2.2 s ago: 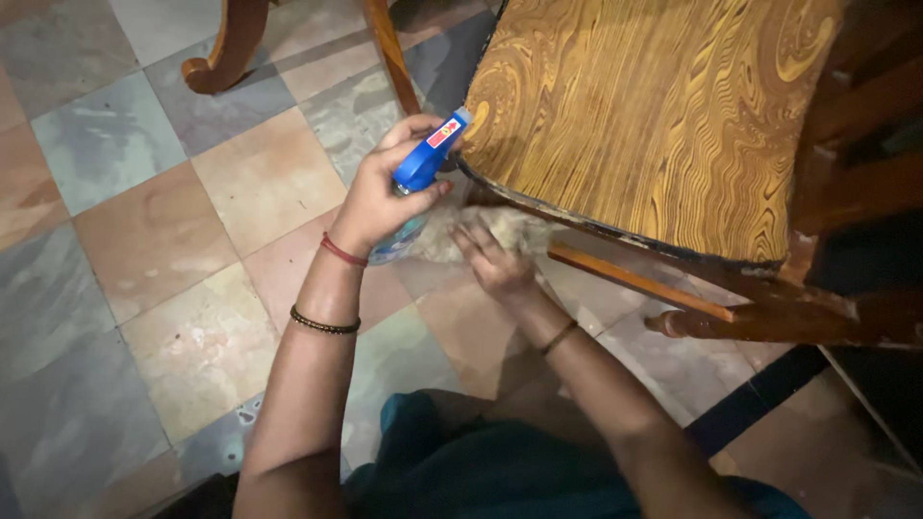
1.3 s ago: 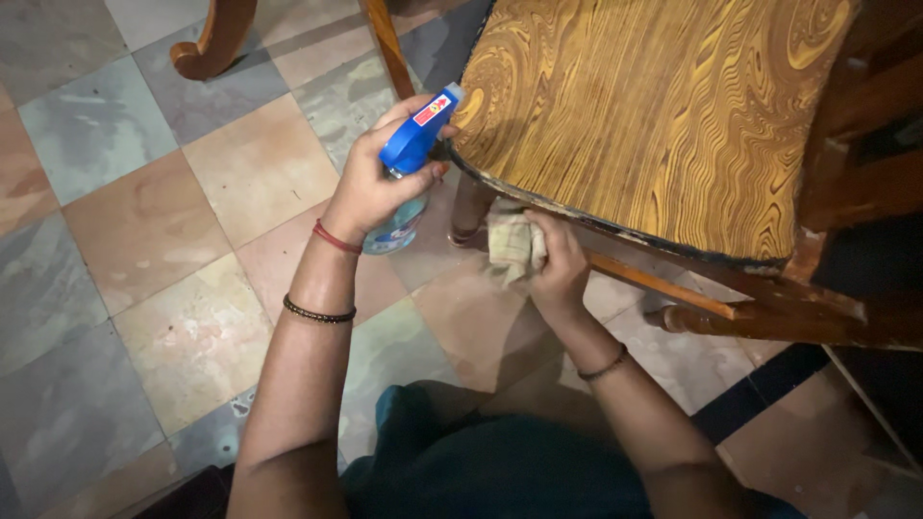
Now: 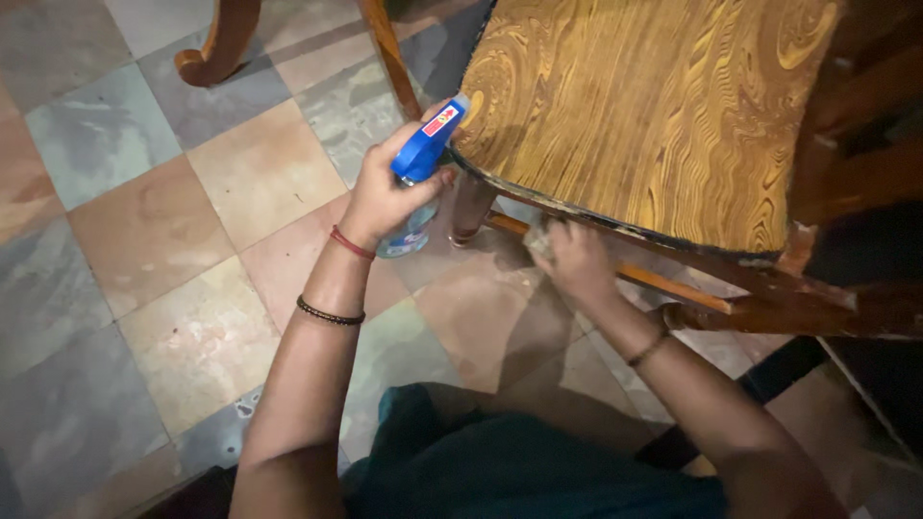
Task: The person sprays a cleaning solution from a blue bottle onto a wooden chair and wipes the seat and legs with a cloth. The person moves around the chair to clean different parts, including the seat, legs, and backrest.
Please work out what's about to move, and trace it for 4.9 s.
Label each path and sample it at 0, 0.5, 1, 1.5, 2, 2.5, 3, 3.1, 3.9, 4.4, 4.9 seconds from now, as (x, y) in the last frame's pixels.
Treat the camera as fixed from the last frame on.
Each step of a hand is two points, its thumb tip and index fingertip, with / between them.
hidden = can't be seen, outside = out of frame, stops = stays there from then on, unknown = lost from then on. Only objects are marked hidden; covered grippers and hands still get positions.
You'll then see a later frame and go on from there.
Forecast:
blue spray bottle: (412, 185) (411, 188) (408, 190) (427, 223) (422, 224) (419, 212) (419, 215) (421, 213) (512, 268) (553, 269) (552, 263)
beige cleaning cloth: (541, 241) (503, 217) (538, 235) (542, 252) (571, 263) (681, 297) (693, 308) (697, 314) (708, 326) (712, 340) (677, 329)
left hand: (448, 179)/(449, 139) (444, 176)/(444, 132) (440, 182)/(440, 139) (459, 219)/(463, 180) (453, 213)/(457, 173) (451, 200)/(455, 159) (449, 196)/(449, 156) (450, 196)/(448, 157) (547, 246)/(545, 217) (586, 245)/(594, 205) (586, 242)/(590, 196)
right hand: (531, 253)/(548, 228) (495, 235)/(489, 212) (536, 261)/(541, 235) (543, 267)/(540, 254) (571, 285)/(570, 258) (678, 322)/(690, 294) (687, 337)/(690, 322) (690, 352)/(690, 334) (694, 335)/(727, 329) (726, 340)/(755, 322) (679, 323)/(700, 302)

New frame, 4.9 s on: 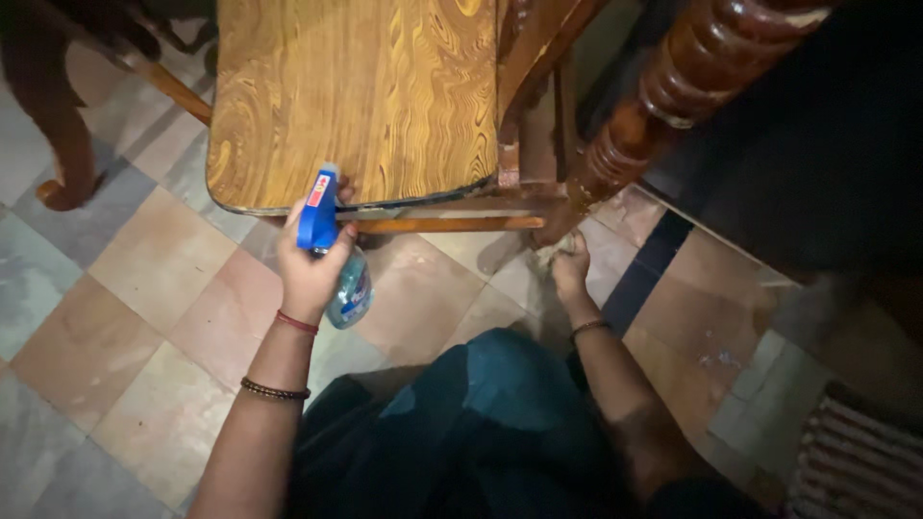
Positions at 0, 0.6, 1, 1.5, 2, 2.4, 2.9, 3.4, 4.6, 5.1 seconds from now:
blue spray bottle: (333, 258) (328, 257) (331, 260) (338, 248) (329, 246) (332, 246) (333, 241) (336, 238) (236, 315) (248, 316)
beige cleaning cloth: (557, 252) (561, 269) (549, 257) (516, 247) (535, 247) (640, 211) (533, 262) hidden (445, 268) (375, 267)
left hand: (355, 228)/(339, 190) (351, 230)/(337, 190) (356, 236)/(345, 200) (365, 232)/(355, 194) (356, 230)/(345, 191) (361, 234)/(347, 192) (361, 231)/(348, 186) (365, 237)/(353, 189) (252, 287)/(241, 261) (258, 290)/(247, 267)
right hand: (556, 247)/(564, 221) (564, 269)/(572, 248) (550, 258)/(565, 235) (522, 267)/(509, 249) (555, 274)/(532, 255) (614, 217)/(615, 198) (535, 245)/(539, 240) (516, 247)/(504, 234) (459, 278)/(443, 265) (385, 260)/(379, 247)

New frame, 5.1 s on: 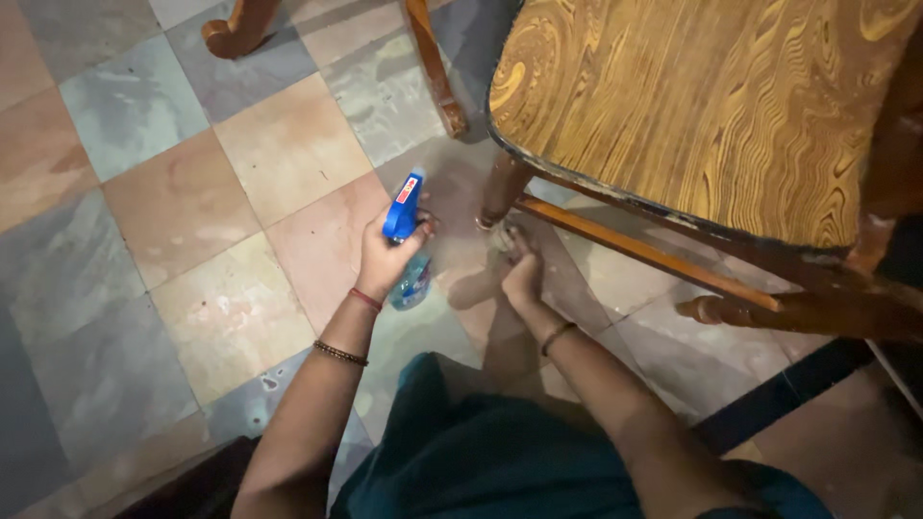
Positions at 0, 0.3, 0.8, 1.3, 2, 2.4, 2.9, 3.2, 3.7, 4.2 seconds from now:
blue spray bottle: (405, 248) (412, 244) (409, 240) (404, 257) (397, 271) (396, 269) (401, 257) (393, 254) (390, 273) (400, 270)
beige cleaning cloth: (506, 239) (503, 234) (479, 211) (525, 233) (480, 228) (481, 238) (492, 264) (466, 221) (476, 203) (501, 190)
left hand: (427, 227)/(425, 197) (432, 228)/(430, 203) (430, 220)/(425, 193) (428, 240)/(425, 216) (419, 259)/(417, 232) (419, 255)/(416, 228) (421, 238)/(419, 214) (407, 227)/(402, 208) (405, 249)/(399, 226) (417, 244)/(409, 214)
right hand: (521, 238)/(518, 222) (513, 235)/(516, 222) (468, 246)/(465, 219) (528, 235)/(534, 213) (475, 219)/(490, 210) (489, 221)/(496, 211) (486, 253)/(489, 252) (471, 248)/(464, 232) (485, 251)/(478, 225) (503, 215)/(496, 194)

